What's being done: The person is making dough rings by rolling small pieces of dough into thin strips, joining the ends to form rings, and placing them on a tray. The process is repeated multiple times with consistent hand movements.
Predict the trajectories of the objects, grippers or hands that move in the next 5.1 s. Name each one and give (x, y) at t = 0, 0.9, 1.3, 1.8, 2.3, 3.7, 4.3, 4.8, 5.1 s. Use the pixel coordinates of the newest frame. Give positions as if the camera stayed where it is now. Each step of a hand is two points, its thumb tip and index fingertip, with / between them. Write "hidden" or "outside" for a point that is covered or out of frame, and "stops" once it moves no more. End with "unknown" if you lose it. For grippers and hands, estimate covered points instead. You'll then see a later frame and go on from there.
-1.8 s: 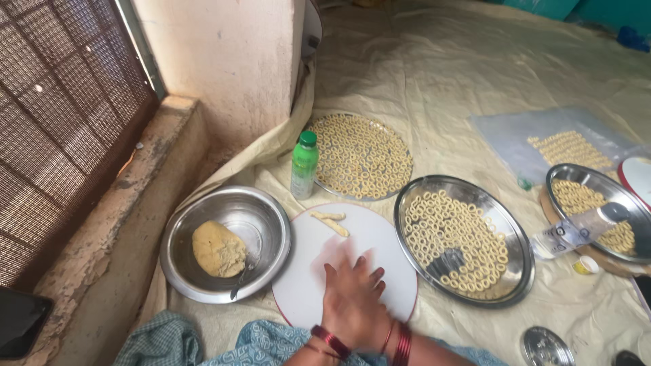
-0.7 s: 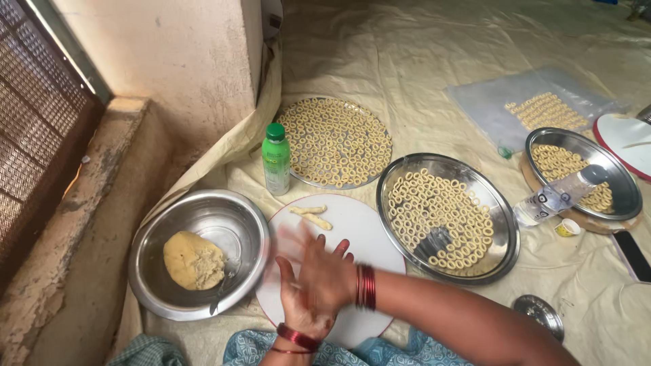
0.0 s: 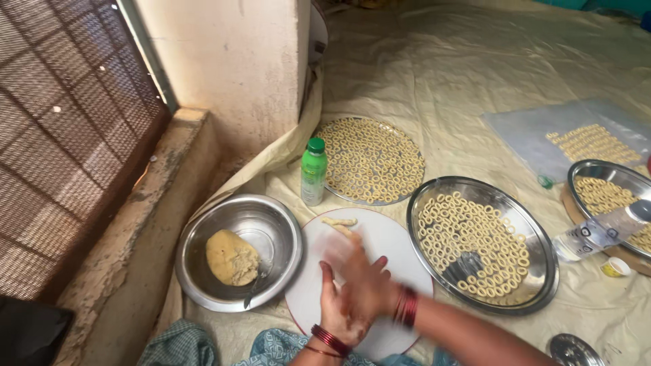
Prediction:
thin dough strip: hidden (368, 281) (359, 287) (356, 289) (347, 287) (348, 288) (346, 281) (357, 296) (350, 292)
left hand: (319, 264)/(366, 252) (313, 259)/(349, 246) (273, 248)/(278, 228) (322, 290)/(304, 265) (312, 289)/(293, 260) (320, 291)/(304, 263) (322, 290)/(307, 263) (321, 297)/(307, 267) (322, 296)/(307, 268)
right hand: (327, 272)/(340, 236) (368, 281)/(369, 272) (374, 283)/(369, 275) (355, 299)/(367, 272) (340, 299)/(357, 273) (341, 304)/(363, 279) (343, 291)/(359, 267) (365, 334)/(382, 305) (345, 317)/(366, 289)

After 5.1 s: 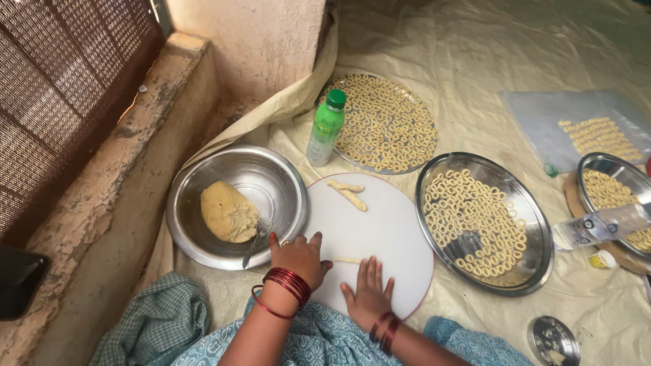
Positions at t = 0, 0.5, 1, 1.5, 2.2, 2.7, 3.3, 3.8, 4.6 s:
thin dough strip: (351, 261) (344, 234) (358, 272) (347, 238) (359, 266) (349, 237) (359, 269) (373, 240) (361, 268)
left hand: (329, 263)/(315, 233) (332, 257)/(319, 228) (331, 265)/(317, 235) (335, 258)/(321, 229) (332, 261)/(318, 230) (335, 254)/(320, 225) (332, 257)/(318, 227) (333, 247)/(317, 221) (330, 251)/(315, 221)
right hand: (343, 285)/(367, 260) (349, 231)/(373, 214) (343, 308)/(359, 281) (341, 247)/(362, 222) (336, 304)/(349, 273) (334, 240)/(351, 213) (333, 309)/(347, 276) (330, 252)/(337, 217) (326, 309)/(337, 277)

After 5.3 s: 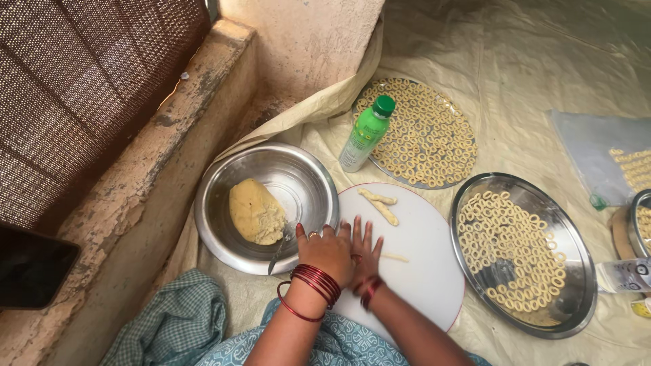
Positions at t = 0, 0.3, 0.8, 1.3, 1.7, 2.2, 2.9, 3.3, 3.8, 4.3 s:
thin dough strip: (390, 257) (380, 284) (378, 284) (374, 259) (377, 286) (377, 283) (377, 281) (377, 284) (361, 246) (371, 278)
right hand: (328, 258)/(345, 223) (332, 313)/(341, 282) (345, 318)/(362, 286) (349, 260)/(362, 230) (349, 312)/(364, 279) (351, 310)/(370, 280) (351, 305)/(364, 273) (363, 327)/(381, 296) (368, 251)/(389, 229) (367, 317)/(381, 285)

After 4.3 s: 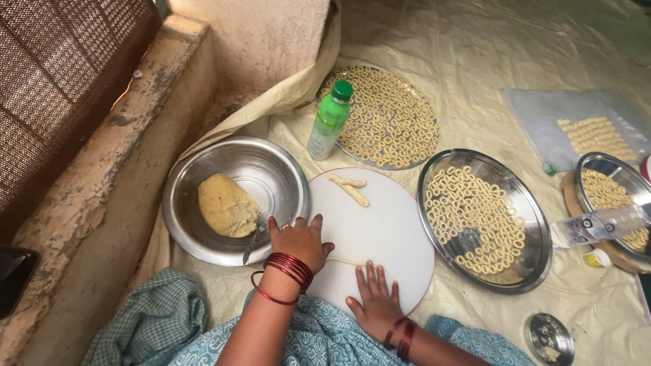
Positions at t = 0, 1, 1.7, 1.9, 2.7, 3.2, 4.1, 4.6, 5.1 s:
thin dough strip: (352, 262) (345, 230) (361, 260) (359, 258) (356, 252) (363, 261) (355, 246) (364, 263) (358, 238)
right hand: (350, 299)/(361, 268) (355, 234)/(371, 213) (359, 304)/(376, 276) (355, 290)/(373, 263) (361, 279)/(372, 251) (357, 305)/(372, 278) (353, 262)/(369, 236) (345, 302)/(359, 273) (339, 247)/(351, 222)

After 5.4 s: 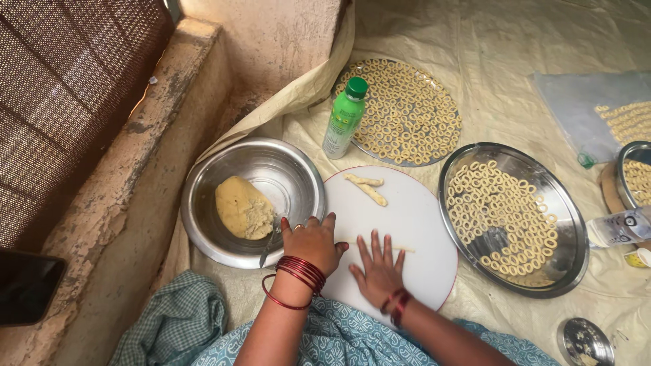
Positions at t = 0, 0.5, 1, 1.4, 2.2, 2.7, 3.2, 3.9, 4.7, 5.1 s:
thin dough strip: (374, 246) (378, 260) (388, 235) (384, 251) (387, 260) (392, 253) (372, 255) (362, 274) (372, 269) (375, 275)
left hand: (346, 246)/(328, 215) (344, 247)/(328, 214) (343, 242)/(330, 209) (341, 241)/(326, 208) (341, 243)/(325, 210) (339, 241)/(327, 211) (339, 247)/(337, 247) (357, 253)/(354, 257) (354, 236)/(357, 239) (360, 239)/(363, 238)
right hand: (351, 266)/(360, 237) (330, 298)/(344, 264) (322, 245)/(337, 210) (322, 272)/(335, 238) (328, 277)/(341, 245) (334, 261)/(341, 230) (384, 281)/(393, 253) (369, 269)/(366, 248) (384, 268)/(380, 255) (381, 268)/(380, 260)

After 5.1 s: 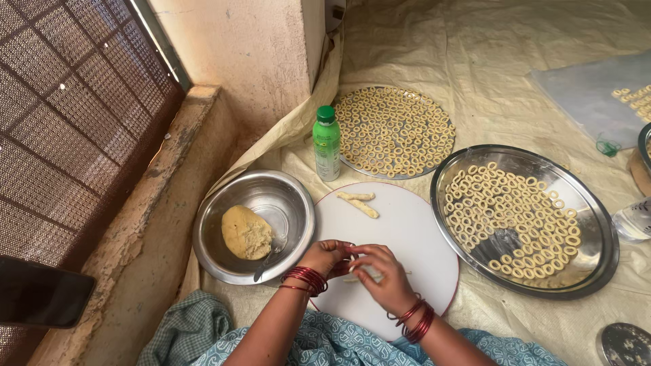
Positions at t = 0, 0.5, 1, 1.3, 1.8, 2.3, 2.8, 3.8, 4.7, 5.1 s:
thin dough strip: (353, 281) (367, 277) stops
small dough ring: hidden (361, 250) (360, 253) (362, 252) (362, 254) (363, 255) (360, 255) (363, 249) (494, 234) (486, 237)
left hand: (347, 250)/(351, 250) (355, 256)/(356, 245) (354, 259)/(358, 250) (355, 258)/(356, 252) (358, 258)/(356, 255) (353, 249)/(358, 252) (353, 248)/(358, 253) (347, 241)/(356, 246) stops
right hand: (356, 272)/(354, 264) (368, 256)/(365, 248) (366, 258)/(360, 250) (368, 258)/(367, 239) (367, 260)/(365, 241) (372, 255)/(371, 235) (369, 257)/(368, 237) (375, 252)/(375, 233) (485, 243)/(493, 229) (479, 247)/(486, 235)

